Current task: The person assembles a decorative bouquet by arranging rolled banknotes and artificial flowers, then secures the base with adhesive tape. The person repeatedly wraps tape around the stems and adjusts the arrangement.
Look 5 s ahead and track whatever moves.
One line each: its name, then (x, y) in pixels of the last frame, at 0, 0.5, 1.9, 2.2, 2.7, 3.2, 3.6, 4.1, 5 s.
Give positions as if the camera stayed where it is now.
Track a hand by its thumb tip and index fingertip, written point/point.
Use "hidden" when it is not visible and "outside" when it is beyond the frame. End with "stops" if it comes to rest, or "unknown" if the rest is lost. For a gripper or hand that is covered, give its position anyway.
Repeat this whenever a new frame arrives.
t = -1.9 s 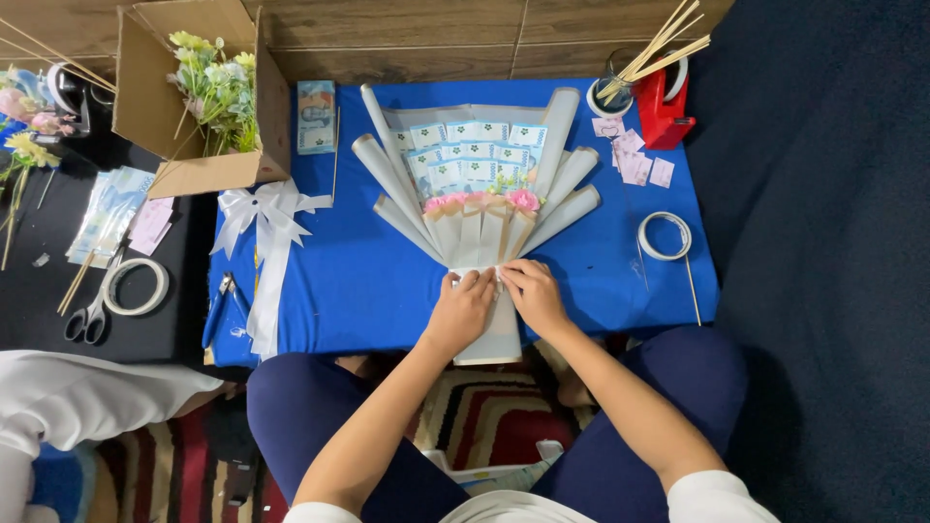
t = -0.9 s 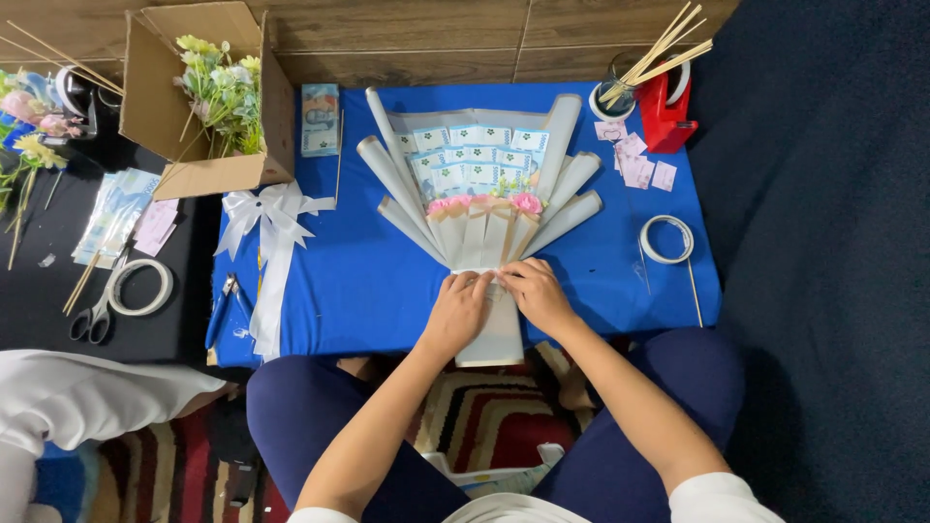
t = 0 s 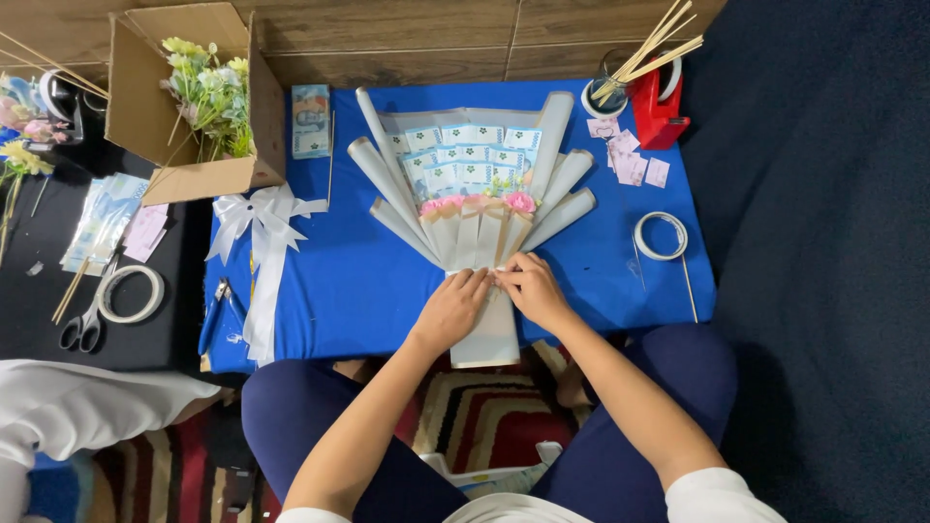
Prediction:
piece of clear tape: hidden hidden hidden hidden (678, 110) (684, 145) (682, 136) (675, 128) (674, 142)
right hand: (499, 280)/(493, 279) (497, 281)/(495, 276) (692, 122)/(688, 115) (686, 108)/(676, 112) (683, 104)/(688, 107) (688, 144)/(685, 145) (683, 131)/(679, 150) (677, 125)/(681, 147) (675, 140)/(687, 164)

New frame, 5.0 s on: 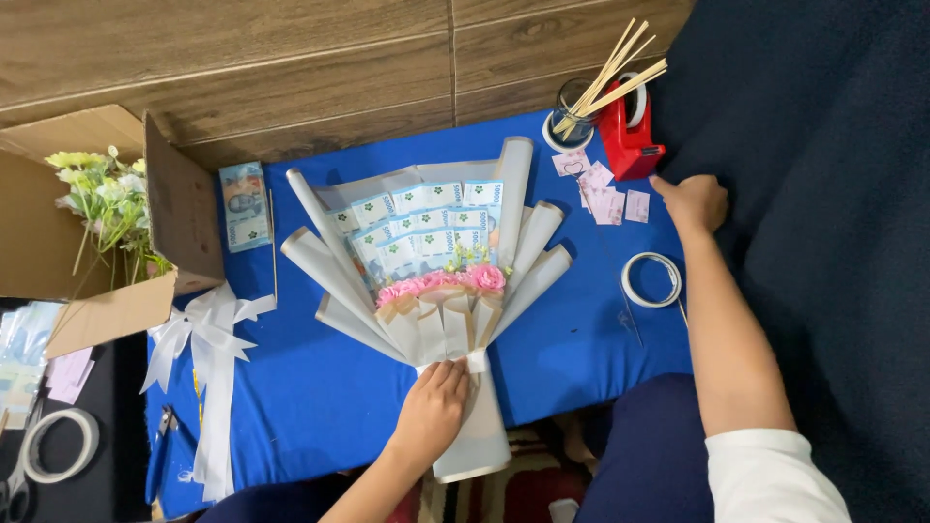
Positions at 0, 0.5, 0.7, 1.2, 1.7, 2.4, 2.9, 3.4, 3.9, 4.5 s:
piece of clear tape: (652, 179) (589, 290) (535, 341) (478, 376) (474, 377) (493, 407) (531, 414) (485, 369) (475, 363) (471, 364)
right hand: (654, 178)/(670, 201) (595, 282)/(600, 303) (547, 346)/(544, 353) (486, 383)/(484, 374) (479, 383)/(478, 357) (497, 411)/(507, 400) (534, 418)/(534, 409) (493, 373)/(493, 363) (479, 366)/(481, 359) (474, 368)/(479, 359)

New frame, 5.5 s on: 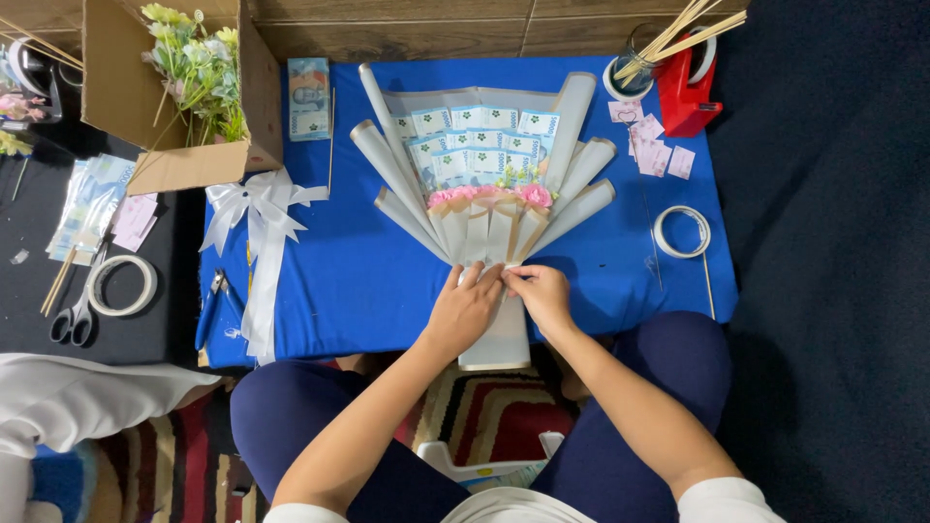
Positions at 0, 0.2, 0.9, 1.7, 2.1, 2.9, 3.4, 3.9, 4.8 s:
right hand: (503, 275)/(508, 272) (507, 273)/(511, 268) (507, 281)/(525, 282) (501, 279)/(520, 284) (511, 284)/(523, 284) (511, 288)/(525, 288) (512, 290)/(525, 289) (514, 290)/(528, 292) (512, 284)/(523, 283)

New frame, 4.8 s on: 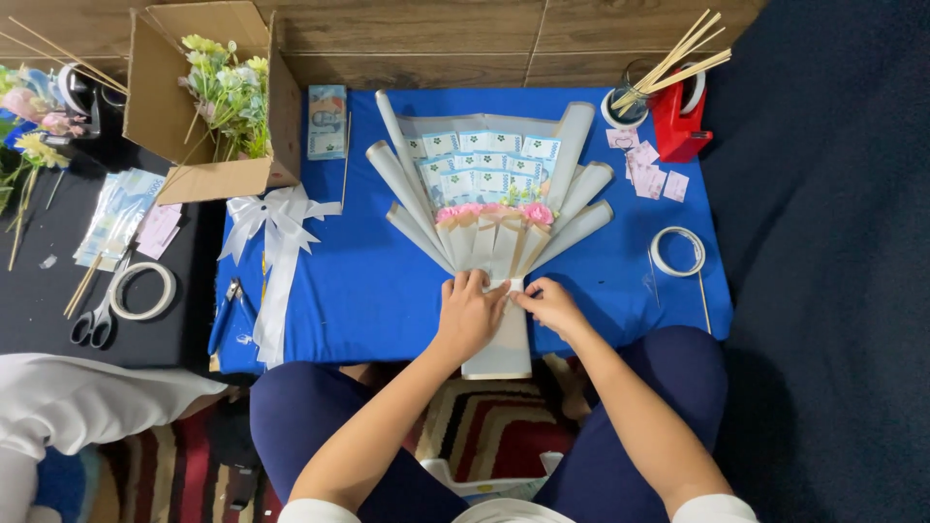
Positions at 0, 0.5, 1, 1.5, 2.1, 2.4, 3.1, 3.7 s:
banknote and flower bouquet: (493, 221) (492, 219) (491, 220) (491, 221) (500, 200) (498, 220) (509, 230) (503, 213)
left hand: (503, 299)/(505, 289) (492, 301)/(482, 281) (493, 297)/(455, 285) (493, 298)/(466, 286) (495, 298)/(451, 241) (495, 298)/(481, 254) (489, 292)/(482, 260) (486, 288)/(480, 263)
right hand: (514, 297)/(525, 297) (503, 289)/(523, 283) (506, 286)/(516, 284) (498, 293)/(512, 285) (506, 287)/(509, 272) (517, 290)/(522, 267) (540, 290)/(532, 271) (522, 285)/(531, 255)

